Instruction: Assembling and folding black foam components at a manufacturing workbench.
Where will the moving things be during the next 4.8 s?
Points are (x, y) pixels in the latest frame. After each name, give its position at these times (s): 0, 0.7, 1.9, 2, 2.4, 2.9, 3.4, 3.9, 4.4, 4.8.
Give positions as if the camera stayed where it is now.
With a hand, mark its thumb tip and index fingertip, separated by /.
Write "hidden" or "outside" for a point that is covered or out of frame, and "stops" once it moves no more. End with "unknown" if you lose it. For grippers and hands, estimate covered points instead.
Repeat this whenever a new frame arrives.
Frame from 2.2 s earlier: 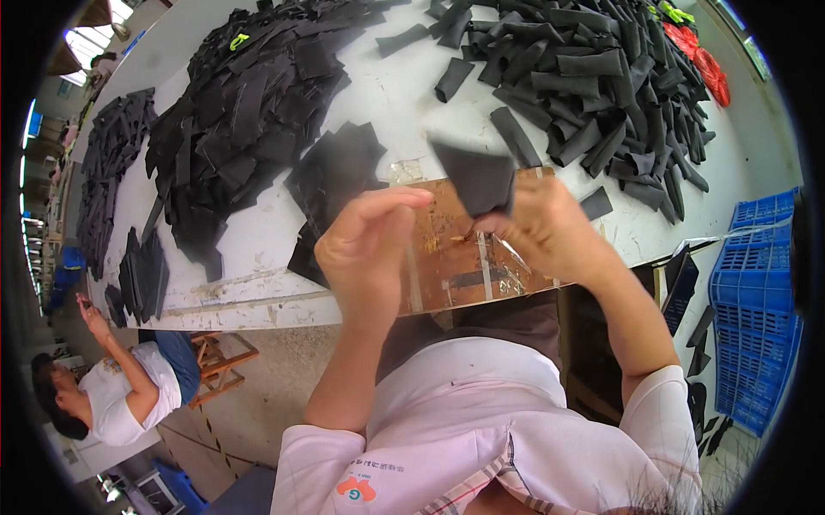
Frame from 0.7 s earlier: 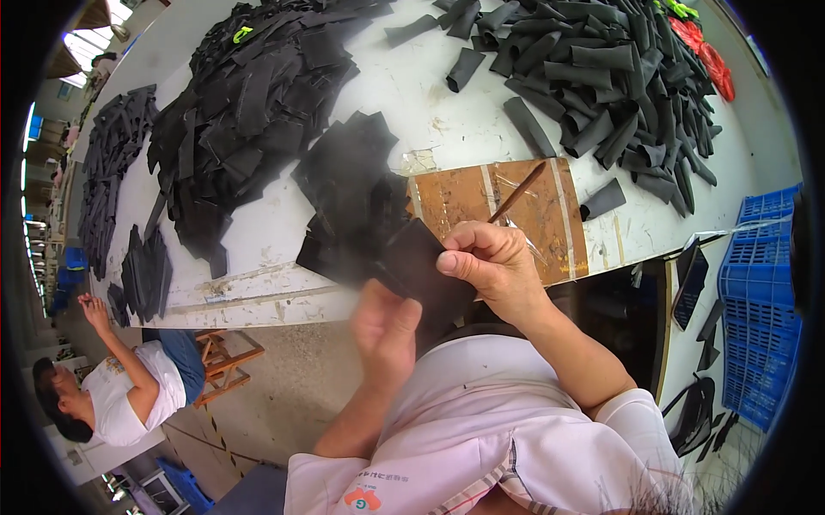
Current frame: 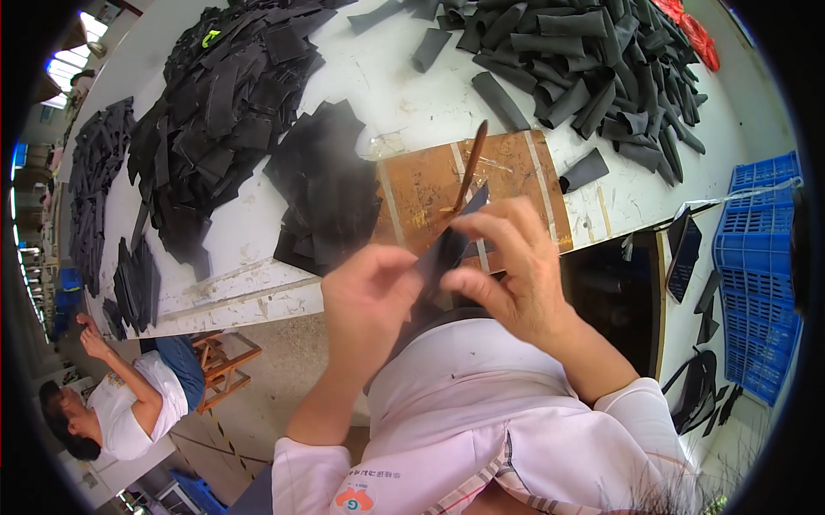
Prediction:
black fabric sleeve: (447, 245) (436, 222) (454, 306) (464, 286) (496, 261) (448, 206) (478, 182) (444, 183) (408, 162) (465, 184)
left hand: (419, 274)/(415, 267) (416, 254)/(410, 246) (433, 343)/(453, 265) (463, 310)/(454, 256) (458, 203)/(454, 181) (385, 159)/(473, 49) (440, 167)/(453, 122) (424, 181)/(438, 145) (404, 161)/(408, 152) (491, 214)/(462, 164)
right hand: (461, 240)/(473, 223) (445, 257)/(452, 247) (472, 274)/(463, 284) (471, 267)/(465, 270) (491, 211)/(509, 205) (493, 107)/(495, 142) (461, 127)/(474, 168) (463, 151)/(461, 190) (453, 195)/(476, 167) (508, 161)/(512, 78)

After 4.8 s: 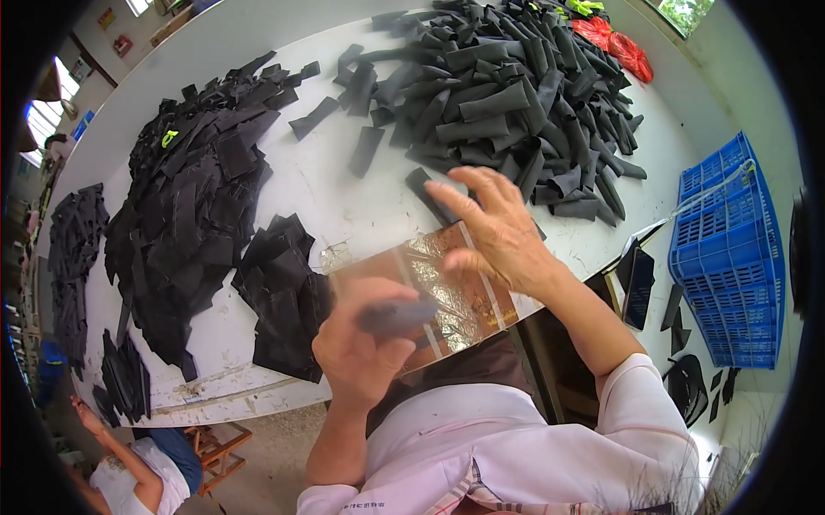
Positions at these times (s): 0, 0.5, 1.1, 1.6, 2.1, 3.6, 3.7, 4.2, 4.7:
black fabric sleeve: (396, 317) (403, 331) (396, 319) (386, 310) (410, 290) hidden hidden hidden hidden
black fabric sleeve: hidden hidden hidden hidden hidden hidden hidden (328, 386) (356, 350)
pile of dark gray fabric tubes: (509, 109) (519, 70) (519, 84) stops
left hand: (416, 342)/(394, 295) (410, 333)/(404, 312) (409, 320)/(394, 291) (389, 311)/(391, 294) (435, 293)/(421, 279) (300, 331)/(284, 324) (292, 329)/(279, 324) (325, 350)/(321, 347) (309, 391)/(318, 368)
right hand: (443, 268)/(439, 187) (469, 105)/(473, 79) (468, 230)/(435, 193) (411, 323)/(425, 304) (408, 310)/(418, 299) (502, 153)/(465, 172) (461, 281)/(444, 284) (344, 372)/(341, 364) (361, 354)/(351, 364)

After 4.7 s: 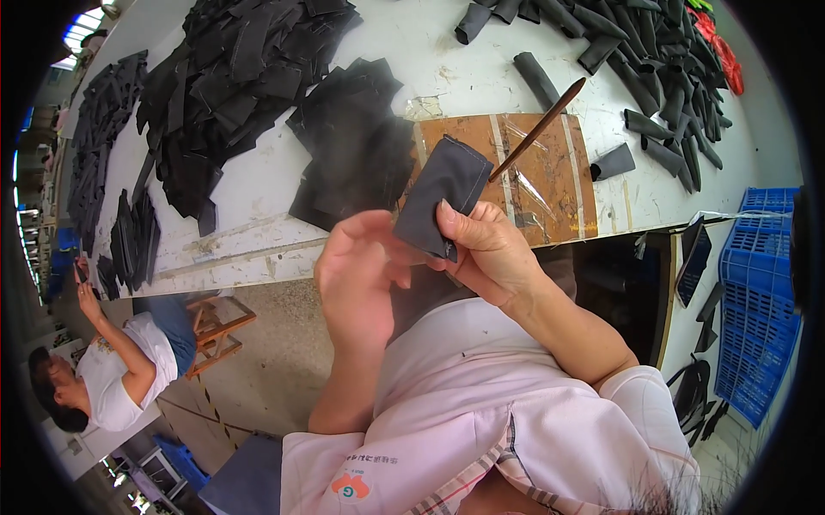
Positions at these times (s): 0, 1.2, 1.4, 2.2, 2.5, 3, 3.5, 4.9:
black fabric sleeve: (442, 197) (427, 212) (423, 184) (484, 244) (536, 139) (520, 129) (512, 127) (494, 112)
left hand: (367, 238)/(382, 215) (426, 235)/(421, 232) (419, 243)/(412, 219) (475, 234)/(472, 206) (493, 72)/(545, 52) (524, 119)/(520, 86) (522, 138)/(529, 108) (472, 87)/(487, 75)
right hand: (447, 203)/(429, 214) (451, 246)/(450, 228) (462, 232)/(461, 219) (511, 221)/(510, 228) (578, 90)/(574, 122) (529, 112)/(519, 130) (516, 163)/(530, 148) (520, 165)/(546, 156)

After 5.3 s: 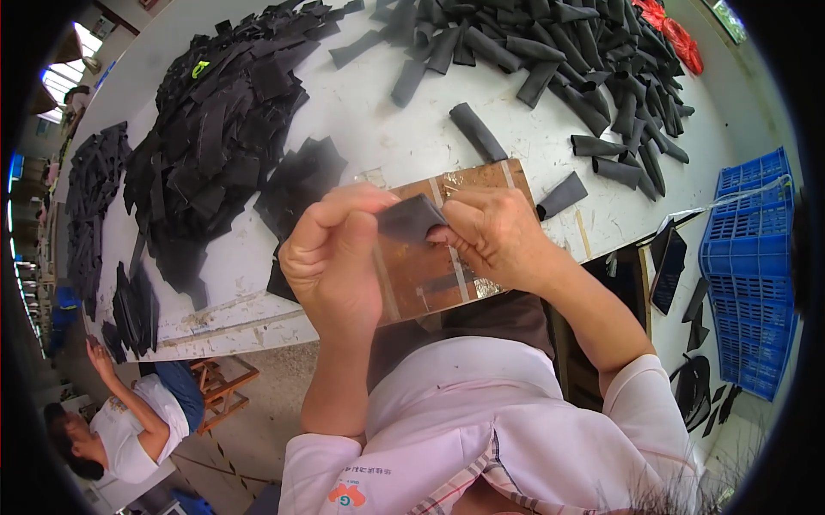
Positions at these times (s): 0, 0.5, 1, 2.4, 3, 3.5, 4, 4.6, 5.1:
black fabric sleeve: hidden hidden (337, 256) (394, 278) (368, 283) (365, 250) (370, 240) (394, 249) (406, 287)
left hand: (357, 212)/(371, 208) (343, 247)/(327, 239) (322, 246)/(320, 240) (371, 298)/(380, 292) (379, 308)/(377, 301) (379, 295)/(359, 272) (381, 288)/(365, 270) (374, 288)/(366, 274) (412, 299)/(405, 280)
right hand: (439, 236)/(469, 231) (466, 231)/(461, 239) (388, 287)/(406, 265) (420, 295)/(420, 285) (398, 311)/(400, 299) (399, 289)/(399, 280) (407, 285)/(404, 273) (407, 283)/(414, 299) (424, 289)/(435, 291)

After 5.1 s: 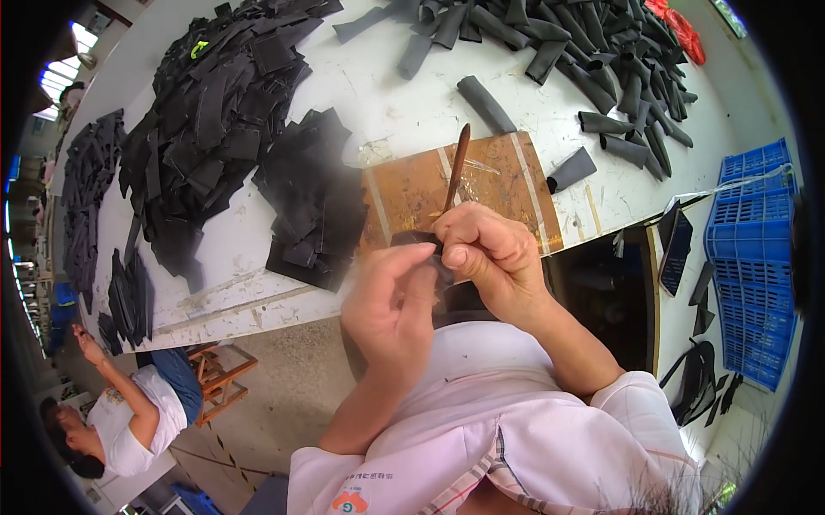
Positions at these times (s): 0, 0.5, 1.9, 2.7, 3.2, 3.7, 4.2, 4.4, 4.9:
black fabric sleeve: (423, 252) (434, 189) (435, 164) (460, 171) (423, 181) hidden hidden hidden hidden
left hand: (428, 266)/(422, 245) (379, 145)/(413, 112) (422, 168)/(425, 149) (468, 163)/(464, 127) (367, 169)/(380, 149) (331, 269)/(323, 235) (339, 252)/(340, 236) (337, 251)/(337, 239) (380, 265)/(376, 260)
right hand: (444, 254)/(454, 257) (469, 109)/(479, 160) (450, 194)/(470, 160) (451, 194)/(463, 183) (452, 207)/(467, 197) (569, 81)/(532, 109) (452, 231)/(457, 256) (445, 237)/(450, 265) (404, 267)/(405, 251)

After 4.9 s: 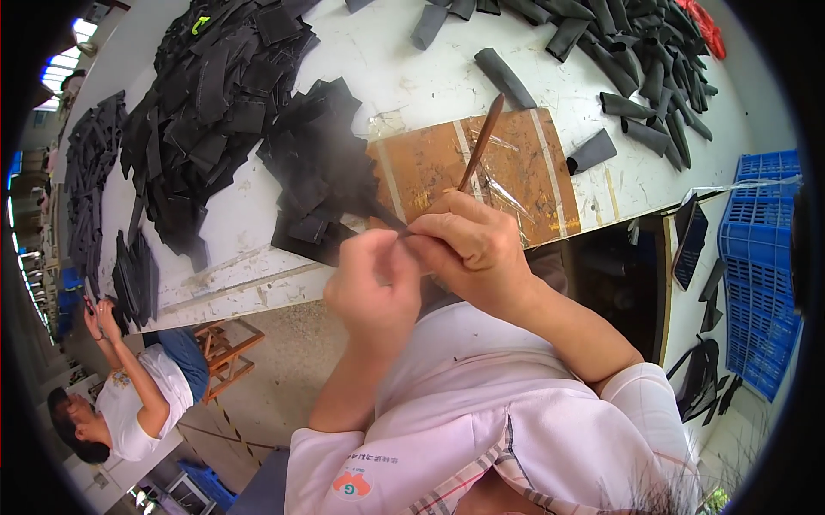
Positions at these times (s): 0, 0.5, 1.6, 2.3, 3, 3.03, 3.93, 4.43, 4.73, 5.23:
black fabric sleeve: (384, 216) (403, 179) (477, 211) (457, 154) (423, 136) (418, 133) (491, 142) (448, 145) outside hidden
left hand: (392, 242)/(388, 237) (406, 241)/(391, 210) (443, 204)/(425, 181) (432, 147)/(457, 111) (411, 149)/(422, 125) (395, 151)/(406, 128) (501, 125)/(497, 95) (361, 113)/(406, 103) (339, 179)/(344, 171) (302, 178)/(289, 179)
right hand: (418, 246)/(419, 229) (440, 229)/(441, 237) (486, 192)/(501, 198) (486, 116)/(490, 155) (469, 153)/(470, 123) (460, 162)/(465, 127) (478, 180)/(473, 158) (459, 186)/(484, 176) outside/(579, 39) (458, 233)/(459, 242)

